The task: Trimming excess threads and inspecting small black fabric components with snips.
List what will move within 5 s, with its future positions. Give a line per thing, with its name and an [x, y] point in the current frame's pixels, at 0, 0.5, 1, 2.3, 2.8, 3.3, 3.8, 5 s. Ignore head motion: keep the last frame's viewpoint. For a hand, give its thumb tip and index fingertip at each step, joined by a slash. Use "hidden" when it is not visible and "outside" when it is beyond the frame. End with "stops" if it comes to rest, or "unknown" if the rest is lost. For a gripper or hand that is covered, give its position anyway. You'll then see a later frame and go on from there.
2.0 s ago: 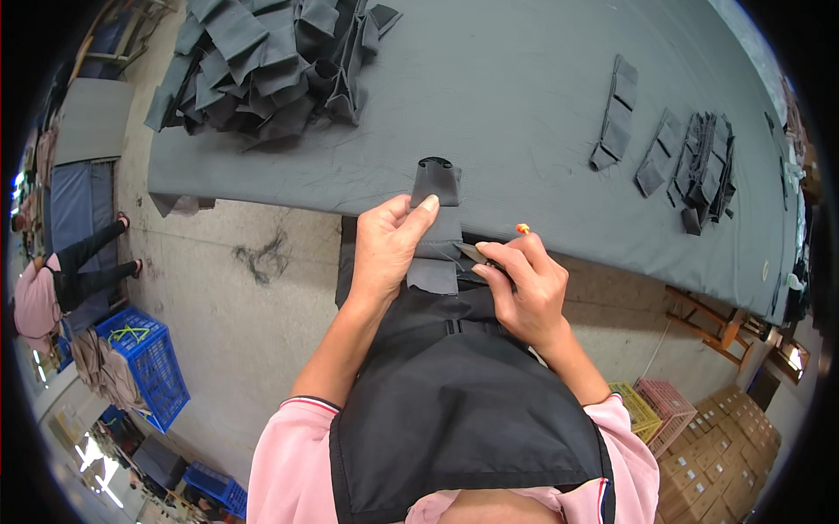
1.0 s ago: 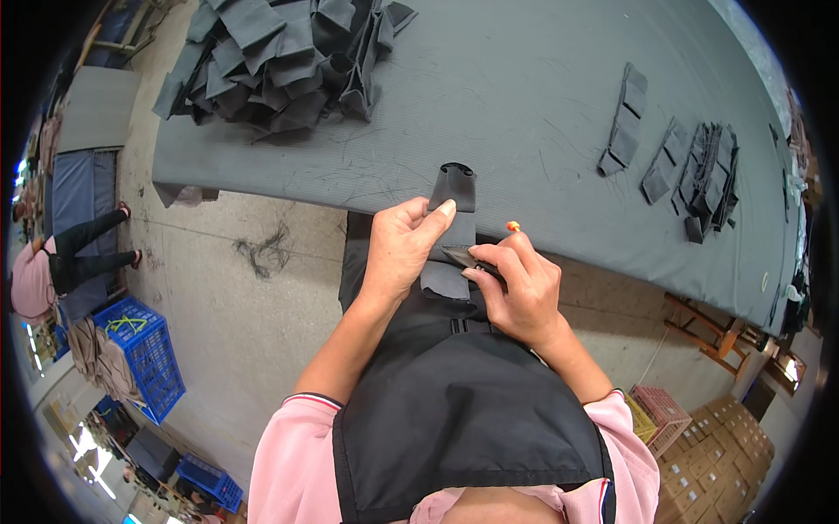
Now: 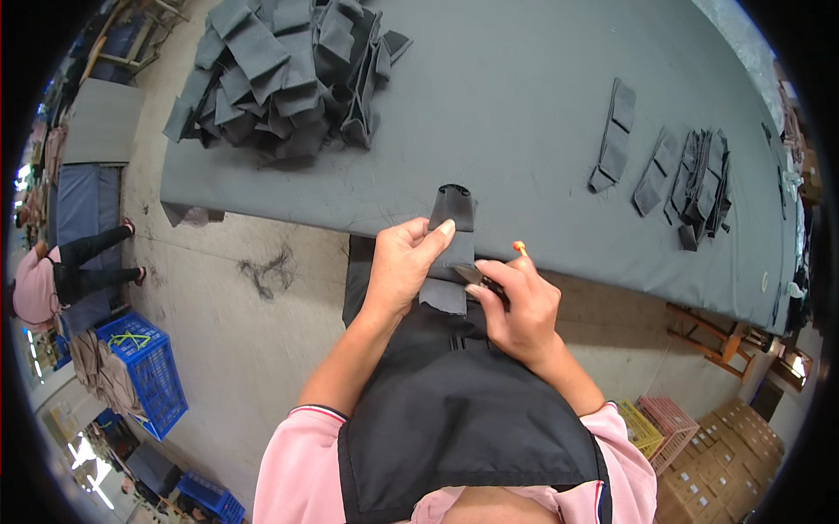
thread snips with orange cord: [477, 276] [580, 232] [606, 187] [504, 213] [505, 232] [487, 244] [482, 244] [461, 292]
black pleated fabric strip: [450, 249] [371, 203] hidden hidden hidden hidden hidden hidden
black pleated fabric strip: [613, 136] [613, 136] [612, 132] [467, 218] [448, 251] [449, 260] [451, 264] [420, 304]
left hand: [451, 222]/[446, 243] [351, 180]/[383, 182] [226, 57]/[219, 48] [453, 213]/[456, 184] [440, 196]/[455, 222] [446, 199]/[439, 233] [447, 205]/[433, 239] [468, 252]/[469, 279]
right hand: [477, 284]/[488, 262] [567, 212]/[556, 205] [596, 144]/[629, 140] [495, 221]/[496, 188] [485, 246]/[482, 233] [491, 255]/[495, 225] [487, 258]/[491, 233] [495, 292]/[471, 280]

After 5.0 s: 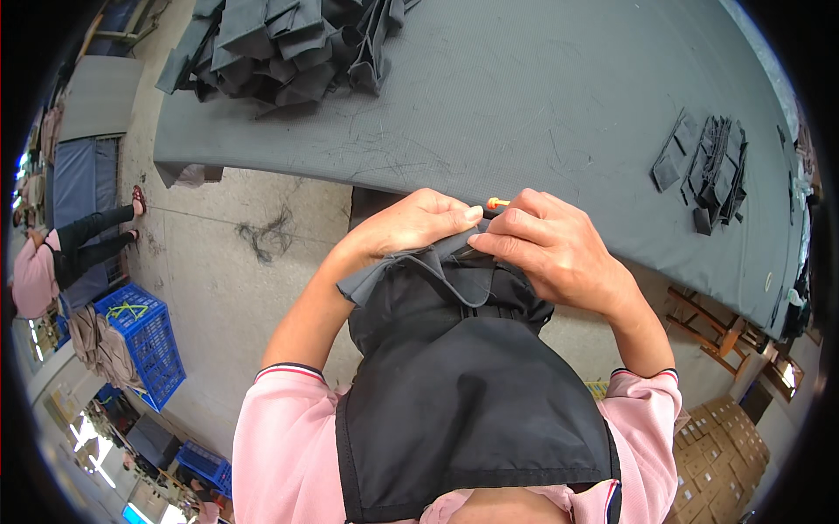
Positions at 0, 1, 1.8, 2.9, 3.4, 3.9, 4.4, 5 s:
thread snips with orange cord: [473, 252] [529, 260] [502, 233] [510, 200] [485, 248] [475, 251] [480, 249] [469, 233]
black pleated fabric strip: [426, 263] [441, 234] [453, 168] [426, 158] [435, 160] [428, 162] [427, 158] [437, 166]
left hand: [481, 208]/[480, 238] [467, 192]/[458, 214] [459, 219]/[442, 175] [458, 182]/[445, 151] [419, 151]/[462, 142] [415, 155]/[456, 144] [414, 164]/[454, 147] [417, 177]/[457, 157]
right hand: [510, 254]/[485, 237] [498, 270]/[497, 232] [503, 245]/[511, 213] [475, 201]/[481, 192] [477, 255]/[493, 231] [469, 258]/[483, 238] [476, 254]/[486, 235] [474, 239]/[482, 220]

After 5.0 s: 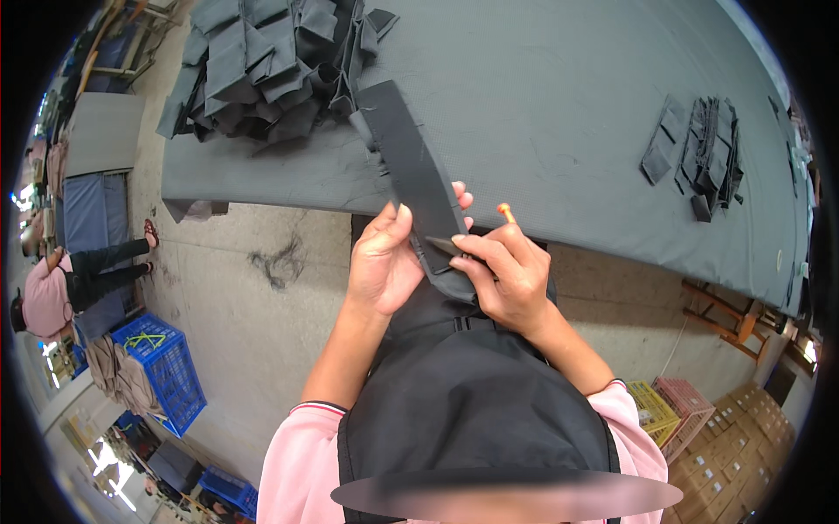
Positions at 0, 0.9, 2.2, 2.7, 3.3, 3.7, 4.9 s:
thread snips with orange cord: [455, 249] [494, 230] [462, 250] [439, 261] [463, 245] [519, 219] [502, 228]
black pleated fabric strip: [417, 189] [420, 193] [429, 209] [439, 213] [429, 220] [429, 228] [458, 242]
left hand: [399, 201]/[436, 178] [398, 202]/[429, 184] [423, 210]/[468, 204] [438, 214]/[479, 205] [415, 204]/[445, 203] [416, 206]/[446, 202] [445, 220]/[486, 205]
right hand: [462, 254]/[465, 236] [484, 242]/[495, 220] [452, 263]/[461, 234] [443, 269]/[443, 246] [439, 264]/[449, 227] [503, 228]/[516, 200] [488, 235]/[504, 211]

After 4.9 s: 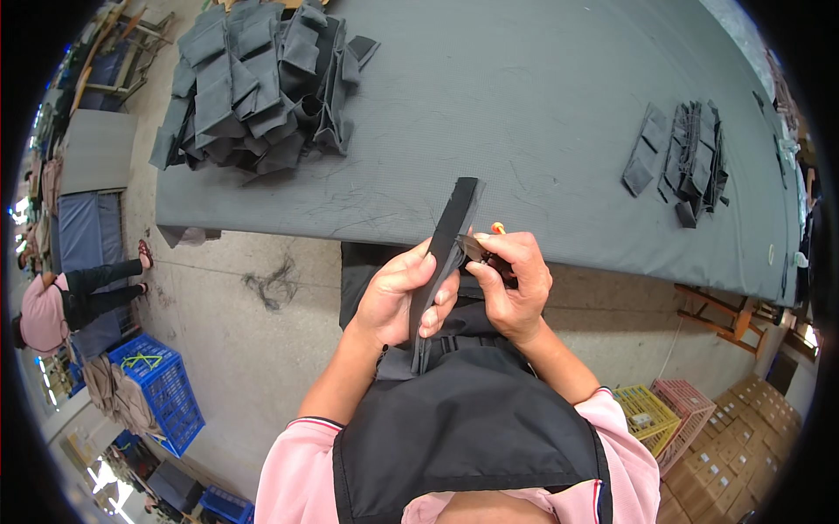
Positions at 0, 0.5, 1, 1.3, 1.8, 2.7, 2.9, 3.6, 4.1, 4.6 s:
thread snips with orange cord: [481, 254] [485, 253] [485, 249] [486, 250] [486, 254] [498, 253] [485, 263] [510, 236] [518, 234] [503, 244]
black pleated fabric strip: [440, 269] [428, 252] [431, 258] [430, 261] [430, 262] [437, 263] [435, 263] [449, 282] [437, 289] [430, 295]
left hand: [426, 249]/[467, 231] [435, 248]/[413, 208] [440, 251]/[419, 213] [439, 253]/[415, 215] [438, 255]/[417, 215] [445, 262]/[434, 224] [442, 260]/[434, 226] [461, 289]/[462, 248] [441, 245]/[469, 225] [437, 242]/[467, 223]
right hand: [468, 261]/[482, 237] [482, 264]/[491, 240] [481, 258]/[491, 237] [484, 258]/[492, 239] [484, 260]/[490, 242] [487, 257]/[498, 241] [484, 272]/[494, 253] [489, 241]/[490, 224] [491, 234]/[490, 211] [497, 244]/[511, 229]

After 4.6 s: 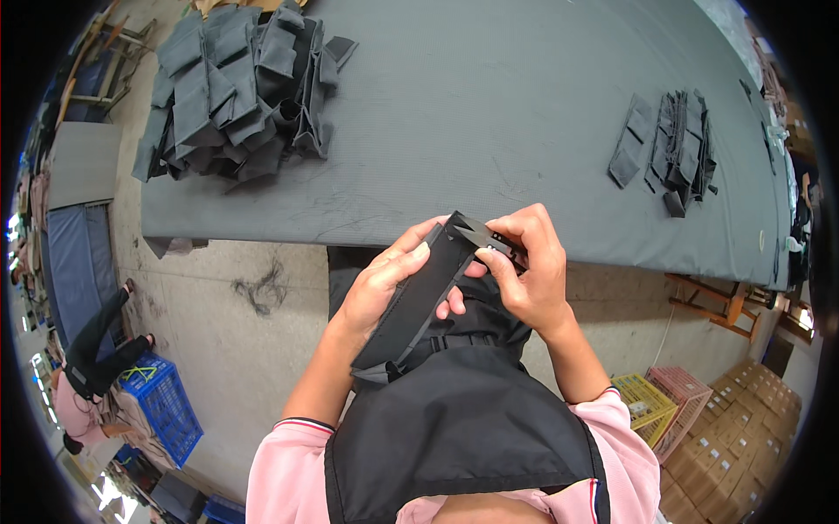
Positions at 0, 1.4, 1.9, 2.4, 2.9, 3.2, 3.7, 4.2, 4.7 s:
thread snips with orange cord: [489, 242] [490, 245] [497, 194] [466, 251] [465, 251] [453, 251] [450, 251] [453, 253] [451, 242]
black pleated fabric strip: [417, 296] [409, 255] [437, 245] [409, 272] [412, 273] [417, 274] [422, 278] stops
left hand: [422, 243]/[452, 221] [434, 263]/[439, 230] [460, 284]/[418, 192] [418, 252]/[423, 235] [423, 261]/[430, 239] [429, 263]/[424, 227] unknown
right hand: [483, 243]/[497, 227] [481, 254]/[495, 232] [470, 210]/[477, 222] [464, 253]/[473, 232] [463, 258]/[470, 241] [456, 258]/[458, 241] [458, 259]/[458, 237] [463, 262]/[463, 243] [468, 253]/[466, 232]

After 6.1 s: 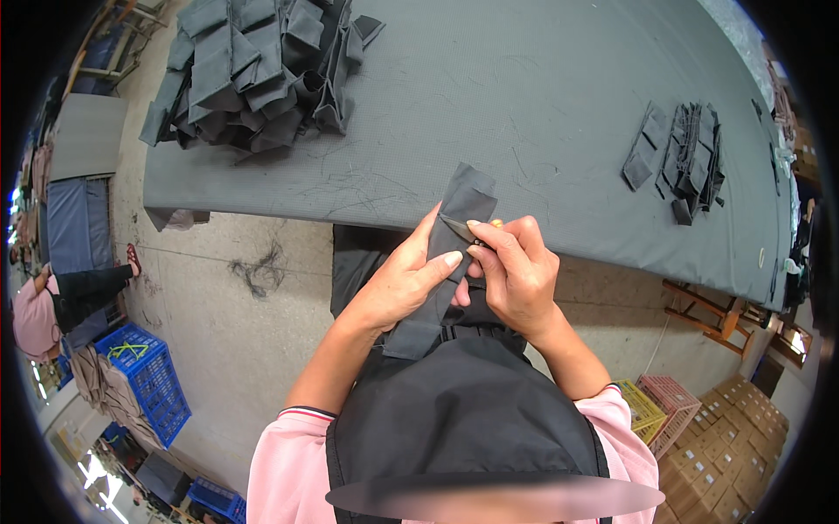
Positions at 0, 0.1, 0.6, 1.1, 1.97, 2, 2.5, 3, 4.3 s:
thread snips with orange cord: [469, 236] [474, 235] [485, 275] [479, 301] [487, 250] [485, 250] [487, 289] [467, 281] [481, 276]
black pleated fabric strip: [442, 259] [441, 256] [423, 250] [397, 212] [422, 226] [424, 228] [423, 220] [439, 256] [438, 240]
left hand: [462, 255]/[450, 205] [460, 249]/[450, 204] [408, 213]/[435, 209] [371, 172]/[392, 162] [426, 214]/[432, 180] [428, 217]/[434, 181] [427, 207]/[431, 178] [436, 260]/[437, 227] [439, 236]/[439, 213]
right hand: [479, 245]/[477, 226] [481, 246]/[481, 228] [471, 284]/[479, 257] [473, 308]/[484, 292] [464, 247]/[461, 225] [463, 246]/[460, 226] [466, 283]/[468, 259] [466, 271]/[460, 255] [481, 284]/[485, 261]

